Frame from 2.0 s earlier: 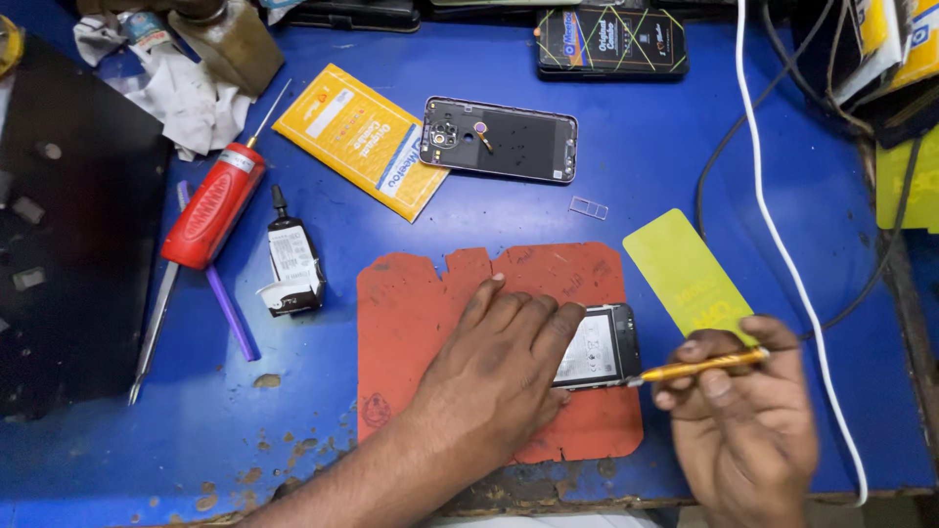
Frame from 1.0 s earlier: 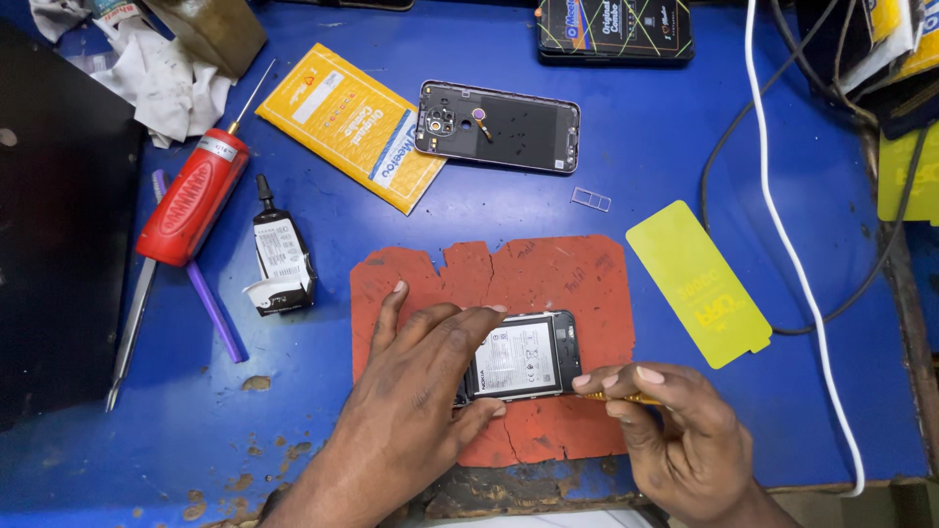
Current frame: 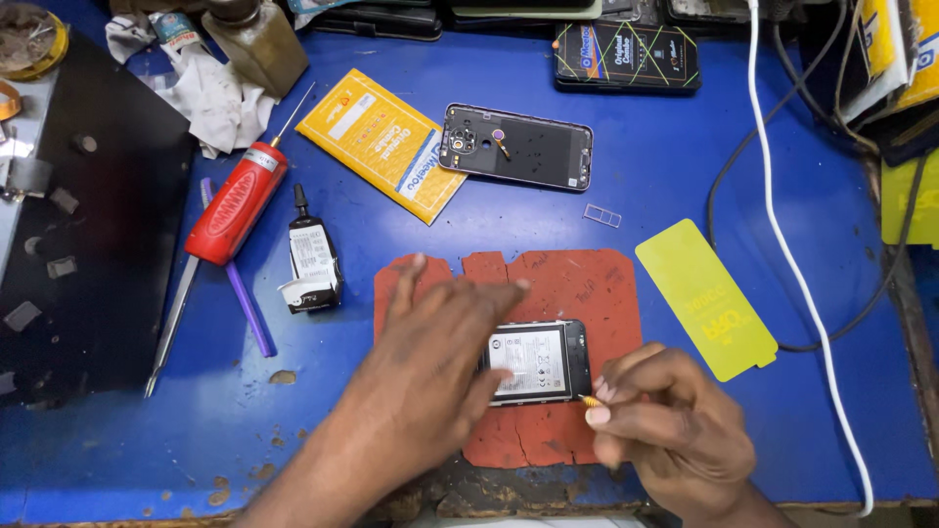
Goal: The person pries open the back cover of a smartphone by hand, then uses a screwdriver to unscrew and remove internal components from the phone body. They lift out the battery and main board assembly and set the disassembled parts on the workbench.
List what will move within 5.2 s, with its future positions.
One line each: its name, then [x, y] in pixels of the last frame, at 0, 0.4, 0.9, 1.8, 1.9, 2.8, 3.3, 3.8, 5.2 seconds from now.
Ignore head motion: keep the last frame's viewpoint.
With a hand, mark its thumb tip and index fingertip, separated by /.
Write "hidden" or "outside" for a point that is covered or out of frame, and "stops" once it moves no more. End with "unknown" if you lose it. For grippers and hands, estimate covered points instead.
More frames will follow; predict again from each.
gold precision screwdriver: [593, 402] [596, 398] [587, 394] [581, 399] [587, 394] [590, 400] [601, 402] [631, 408] [589, 410]
opened smartphone body with battery: [515, 364] [521, 366] [514, 361] [523, 366] [526, 365] [525, 365] [527, 366] [530, 367] [536, 366]
left hand: [499, 377]/[519, 287] [517, 386]/[569, 273] [508, 382]/[544, 278] [540, 369]/[562, 295] [546, 363]/[565, 314] [540, 381]/[557, 369] [543, 385]/[556, 370] [561, 414]/[570, 382] [540, 367]/[548, 356]
right hand: [585, 430]/[593, 410] [593, 420]/[592, 407] [599, 410]/[602, 391] [611, 407]/[600, 394] [600, 418]/[602, 386] [618, 421]/[607, 396] [634, 424]/[621, 394] [647, 413]/[665, 382] [610, 428]/[599, 427]

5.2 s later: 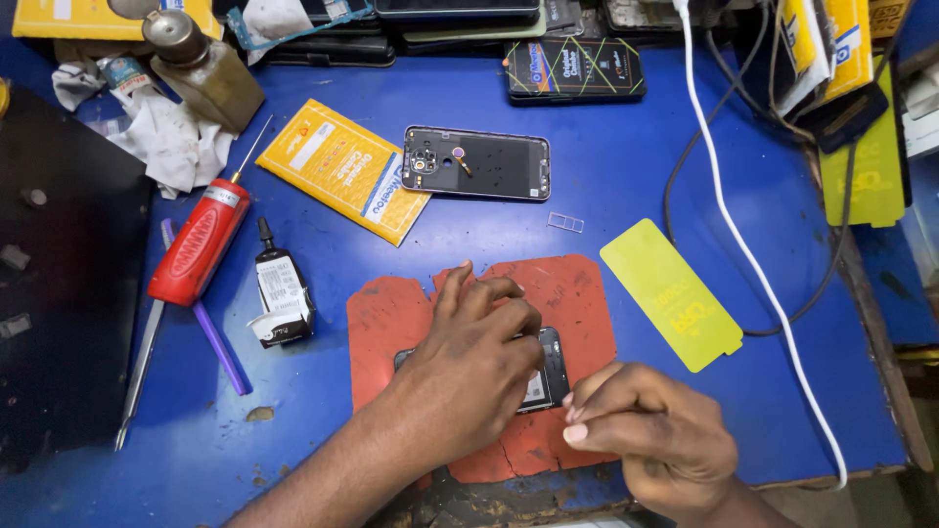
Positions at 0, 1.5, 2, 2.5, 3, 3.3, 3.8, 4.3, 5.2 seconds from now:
gold precision screwdriver: [571, 412] [582, 397] [584, 405] [585, 408] [588, 402] [607, 390] [571, 375] [568, 374] [550, 365]
left hand: [520, 375]/[527, 363] [503, 378]/[539, 368] [509, 382]/[537, 371] [517, 395]/[536, 378] [538, 410]/[538, 384] [526, 389]/[541, 373] [506, 363]/[525, 353] [509, 365]/[519, 362] [514, 372]/[532, 350]
right hand: [593, 429]/[580, 428] [594, 415]/[595, 385] [610, 415]/[598, 396] [602, 417]/[599, 397] [620, 415]/[623, 388] [617, 393]/[630, 363] [596, 386]/[597, 353] [598, 386]/[597, 356] [565, 387]/[553, 367]

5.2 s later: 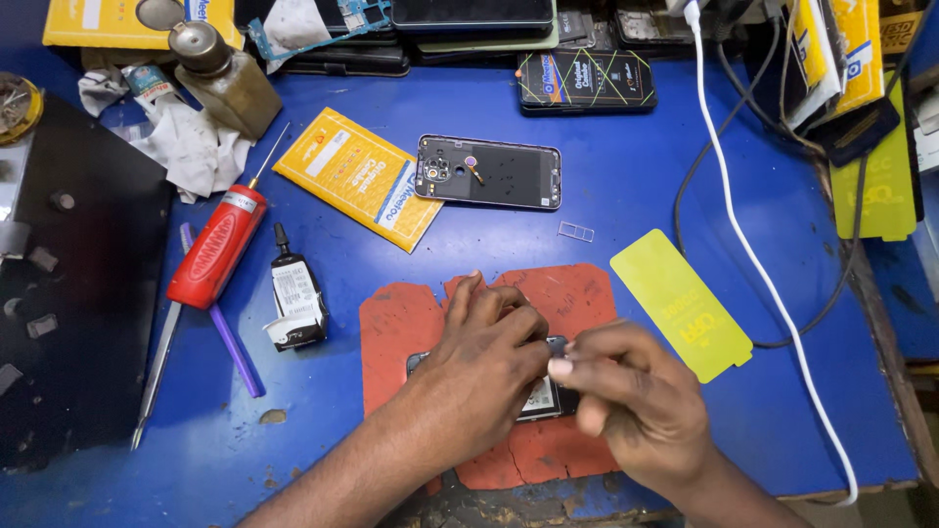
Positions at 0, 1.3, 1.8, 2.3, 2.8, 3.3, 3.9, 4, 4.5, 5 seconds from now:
gold precision screwdriver: [563, 375] [571, 377] [571, 379] [581, 381] [599, 378] [590, 382] [581, 385] [582, 376] [582, 376] [577, 388]
right hand: [577, 397]/[567, 378] [579, 393]/[572, 362] [585, 389]/[576, 356] [606, 389]/[598, 353] [626, 383]/[625, 345] [589, 404]/[597, 367] [605, 386]/[590, 374] [603, 386]/[591, 368] [600, 387]/[589, 366] [610, 391]/[591, 375]

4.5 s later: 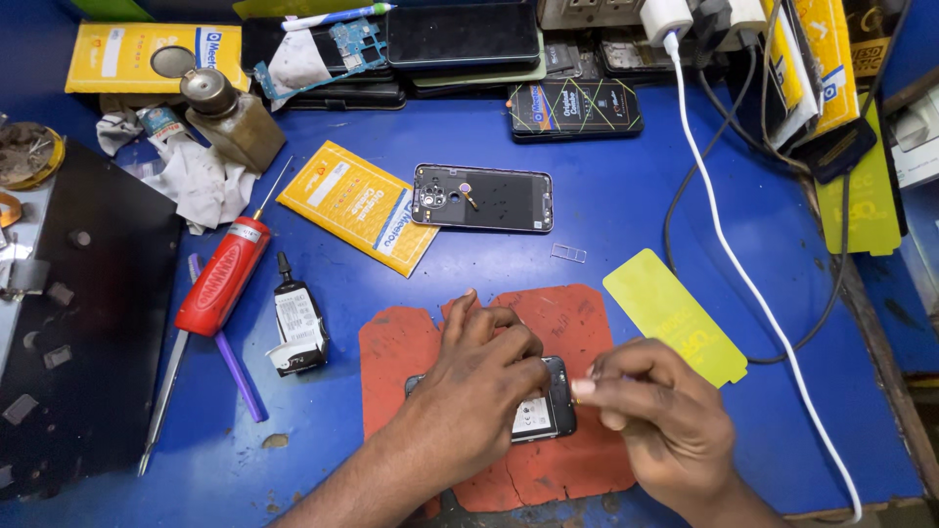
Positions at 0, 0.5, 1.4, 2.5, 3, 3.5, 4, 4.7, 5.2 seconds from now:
gold precision screwdriver: [577, 397] [572, 410] [588, 401] [568, 386] [565, 394] [577, 382] [546, 381] [556, 380] [561, 377]
left hand: [519, 396]/[536, 386] [532, 399]/[543, 383] [549, 416]/[541, 395] [526, 383]/[525, 376] [521, 385]/[525, 376] [524, 389]/[527, 375] stops
right hand: [595, 408]/[582, 387] [605, 412]/[584, 397] [610, 408]/[608, 376] [587, 395]/[574, 373] [599, 387]/[583, 379] [603, 387]/[595, 362] [593, 388]/[554, 377] [593, 387]/[559, 361] [583, 385]/[554, 365]

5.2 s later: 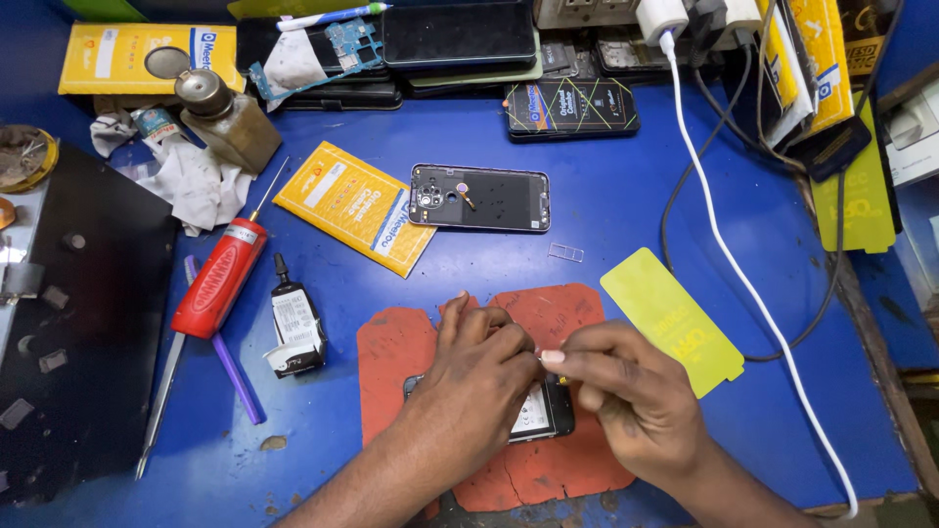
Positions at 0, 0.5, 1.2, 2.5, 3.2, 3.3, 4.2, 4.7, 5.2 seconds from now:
gold precision screwdriver: [560, 377] [556, 378] [557, 377] [610, 364] [578, 363] [565, 376] [570, 360] stops
right hand: [583, 385]/[554, 364] [588, 388]/[558, 369] [589, 388]/[557, 361] [617, 358]/[623, 330] [595, 366]/[587, 340] [586, 381]/[571, 360] [596, 359]/[572, 338] [594, 362]/[570, 343] [598, 363]/[578, 332]

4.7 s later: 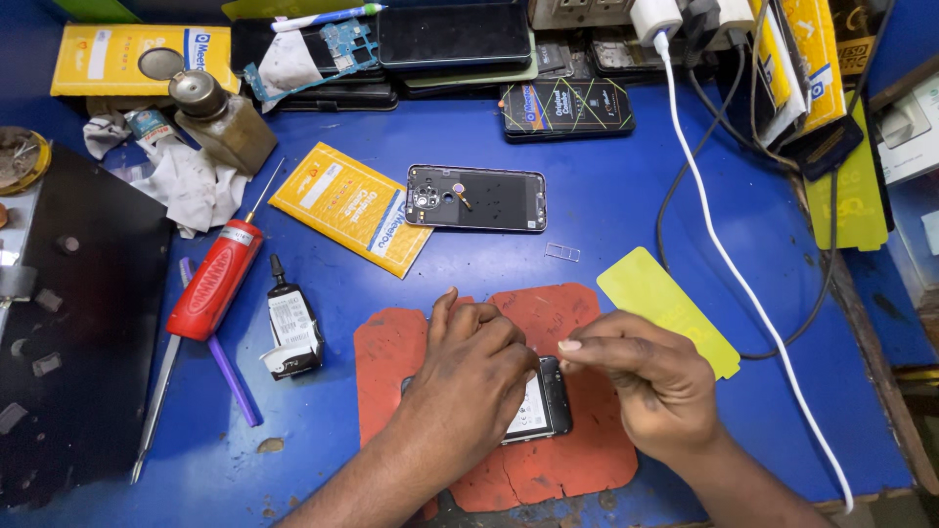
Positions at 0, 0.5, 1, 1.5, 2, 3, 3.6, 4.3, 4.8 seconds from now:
gold precision screwdriver: [565, 358] [572, 354] [570, 359] [574, 372] [577, 353] [556, 347] [542, 353] [543, 348] [555, 350]
opened smartphone body with battery: [521, 400] [522, 400] [521, 400] [522, 400] [519, 400] [502, 402] [509, 400] stops
left hand: [523, 377]/[530, 368] [528, 384]/[525, 376] [531, 382]/[526, 374] [541, 389]/[536, 372] [518, 380]/[521, 369] [492, 347]/[495, 343] [504, 359]/[511, 350] [515, 365]/[517, 354] [520, 373]/[517, 363]
right hand: [592, 361]/[568, 342] [596, 361]/[576, 331] [588, 369]/[576, 339] [595, 376]/[597, 343] [591, 349]/[583, 311] [577, 345]/[552, 326] [579, 357]/[544, 335] [578, 351]/[548, 329] [582, 355]/[552, 329]

